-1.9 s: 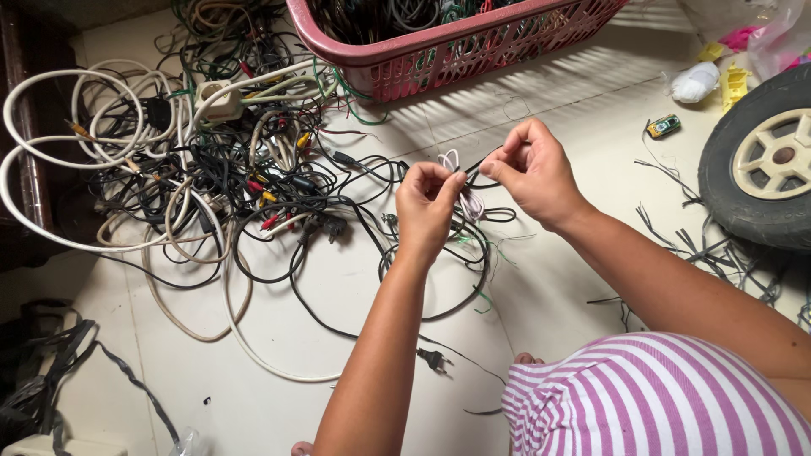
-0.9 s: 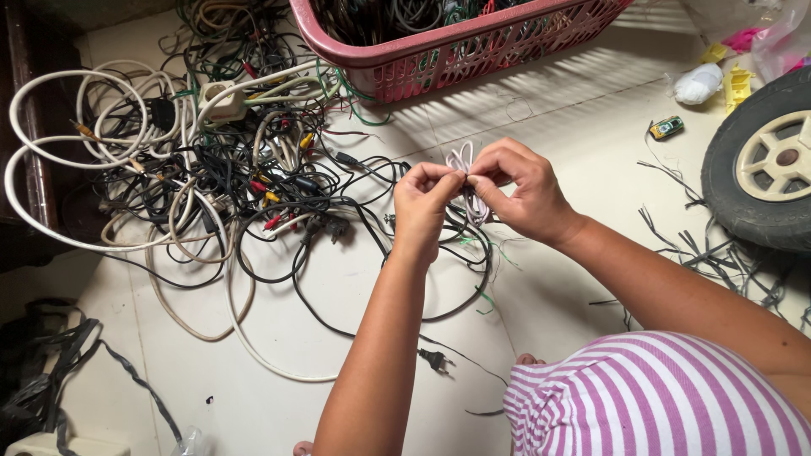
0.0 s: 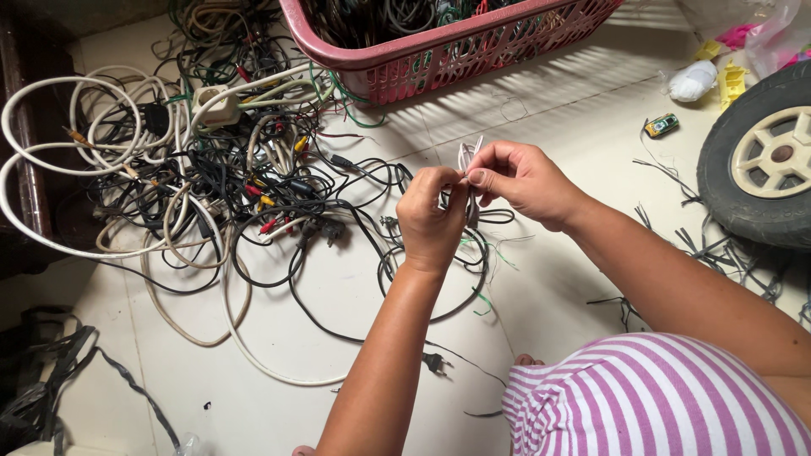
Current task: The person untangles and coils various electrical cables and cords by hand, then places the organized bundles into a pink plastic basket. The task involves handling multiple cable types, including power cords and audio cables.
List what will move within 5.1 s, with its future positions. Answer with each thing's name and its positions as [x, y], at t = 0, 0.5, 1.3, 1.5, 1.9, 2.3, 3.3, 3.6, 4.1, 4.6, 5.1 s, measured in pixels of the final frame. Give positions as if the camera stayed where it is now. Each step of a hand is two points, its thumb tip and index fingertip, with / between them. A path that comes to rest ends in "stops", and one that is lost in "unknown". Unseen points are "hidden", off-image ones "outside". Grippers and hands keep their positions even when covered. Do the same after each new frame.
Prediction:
small coiled white cable: [470, 181] [471, 169] [471, 51] outside [401, 39] [387, 33] hidden hidden hidden hidden hidden
thin black cable with connector: [492, 217] [492, 217] [492, 217] [492, 217] [492, 217] [492, 217] [465, 207] [482, 177] [456, 163] [451, 183] [451, 180]
left hand: [464, 177]/[454, 178] [440, 178]/[436, 179] [398, 59]/[389, 61] [383, 23]/[378, 16] [391, 51]/[387, 61] [393, 49]/[389, 59] [409, 228]/[403, 230] [395, 198]/[385, 195] [436, 154]/[451, 145] [477, 189]/[457, 163] [464, 161]/[474, 175]
right hand: [474, 175]/[471, 176] [489, 165]/[490, 169] [468, 88]/[482, 78] [454, 22]/[471, 12] [423, 64]/[426, 54] [414, 1]/outside [483, 217]/[471, 190] [492, 145]/[490, 138] [458, 136]/[463, 133] [442, 170]/[451, 169] [469, 145]/[444, 166]

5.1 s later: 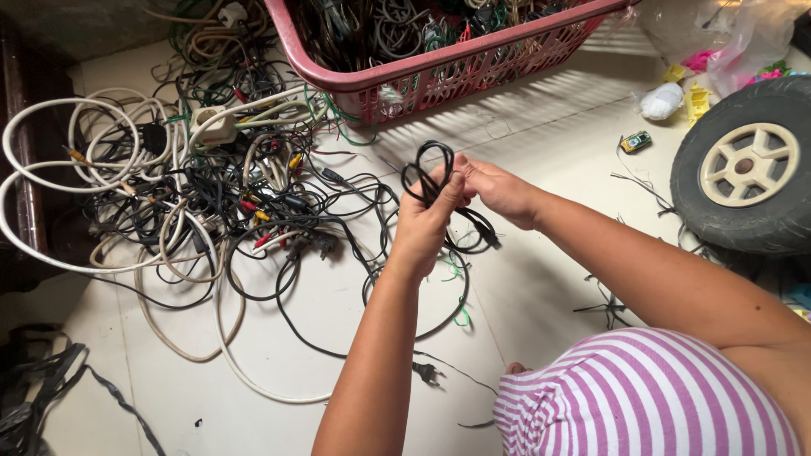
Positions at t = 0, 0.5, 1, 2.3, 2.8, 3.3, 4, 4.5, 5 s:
thin black cable with connector: [444, 196] [445, 208] [434, 203] [421, 200] [473, 210] [591, 268] [475, 229] [408, 227] [405, 205]
tangle of black tie strips: [627, 285] [627, 285] [627, 285] [627, 285] [627, 285] [700, 301] [602, 245] [563, 211] [546, 226]
left hand: [457, 177]/[466, 190] [466, 194]/[469, 204] [461, 194]/[446, 184] [446, 182]/[441, 193] [491, 186]/[495, 211] [618, 256]/[611, 273] [494, 215]/[494, 233] [417, 206]/[417, 223] [428, 180]/[430, 176]
right hand: [461, 162]/[438, 182] [452, 162]/[443, 173] [448, 179]/[436, 179] [447, 201]/[445, 192] [543, 202]/[531, 196] [609, 272]/[634, 253] [498, 242]/[493, 243] [442, 212]/[443, 214] [468, 156]/[461, 150]

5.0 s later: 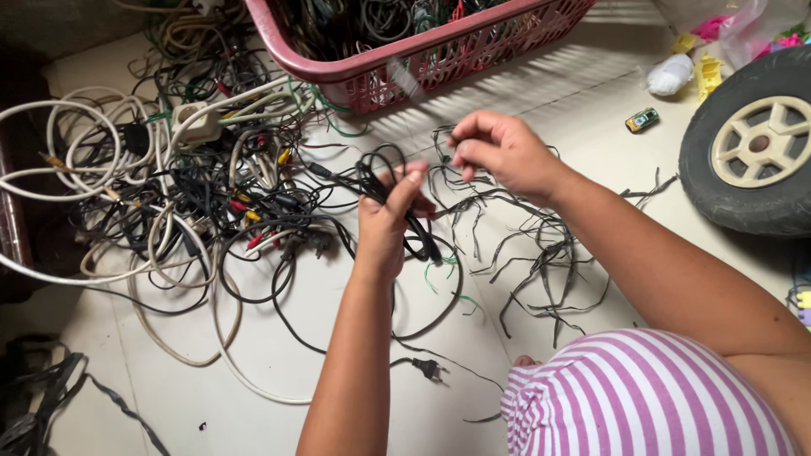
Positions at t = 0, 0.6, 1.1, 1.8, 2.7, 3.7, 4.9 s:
thin black cable with connector: [394, 203] [370, 228] [428, 237] [424, 217] [408, 215] [333, 231] [365, 217]
left hand: [416, 176]/[419, 171] [397, 220]/[397, 212] [456, 237]/[444, 233] [454, 200]/[454, 202] [433, 200]/[428, 206] [314, 195]/[324, 201] [384, 194]/[380, 206]
right hand: [458, 148]/[451, 142] [564, 86]/[539, 125] [539, 64]/[510, 120] [524, 83]/[489, 127] [450, 182]/[439, 159] [532, 197]/[533, 179] [455, 203]/[467, 207]

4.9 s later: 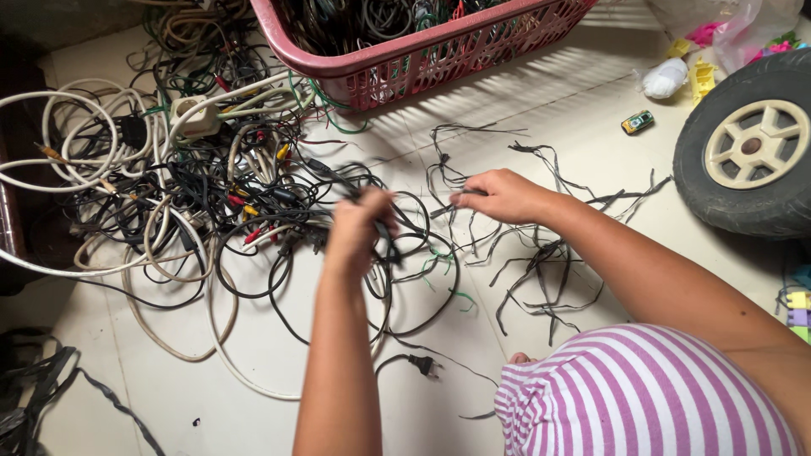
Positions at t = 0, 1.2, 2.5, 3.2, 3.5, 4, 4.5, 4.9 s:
thin black cable with connector: [370, 213] [423, 210] [408, 208] [375, 231] [385, 230] [386, 231] [392, 210] [427, 228]
left hand: [389, 190]/[385, 202] [447, 216]/[437, 225] [417, 213]/[401, 214] [381, 226]/[374, 229] [400, 226]/[400, 227] [401, 228]/[399, 232] [408, 212]/[407, 213] [441, 239]/[430, 230]
right hand: [459, 201]/[471, 205] [427, 195]/[415, 178] [416, 176]/[415, 167] [417, 253]/[410, 239] [416, 230]/[417, 223] [430, 258]/[429, 249] [424, 200]/[426, 195] [447, 214]/[450, 205]

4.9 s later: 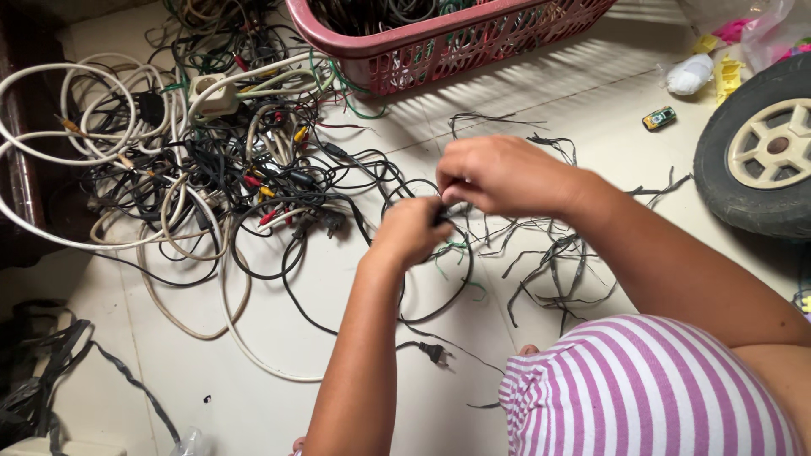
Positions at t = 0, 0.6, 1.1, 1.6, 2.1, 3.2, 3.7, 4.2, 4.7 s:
thin black cable with connector: [438, 213] [439, 182] [485, 208] [457, 175] [409, 160] [462, 204] [459, 208] [461, 202] [453, 199]
left hand: [451, 225]/[440, 216] [448, 199]/[425, 199] [496, 225]/[470, 218] [448, 161]/[475, 167] [395, 147]/[416, 172] [450, 178]/[454, 194] [459, 193]/[448, 189] [457, 195]/[455, 192] [449, 182]/[451, 180]
right hand: [459, 199]/[462, 190] [453, 195]/[461, 183] [482, 183]/[489, 179] [479, 150]/[465, 183] [487, 143]/[486, 159] [475, 174]/[474, 174] [469, 184]/[470, 187] [454, 203]/[459, 198] [465, 189]/[459, 159]

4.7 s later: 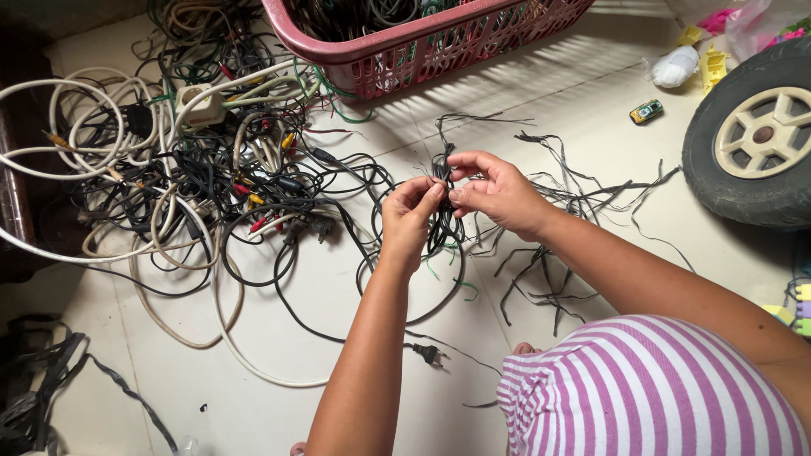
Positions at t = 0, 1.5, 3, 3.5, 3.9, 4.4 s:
left hand: [439, 187]/[441, 184] [443, 188]/[441, 184] [451, 204]/[440, 193] [452, 209]/[447, 204] [444, 201]/[441, 199] [454, 204]/[449, 204]
right hand: [455, 193]/[448, 163] [459, 173]/[456, 170] [454, 195]/[456, 200] stops

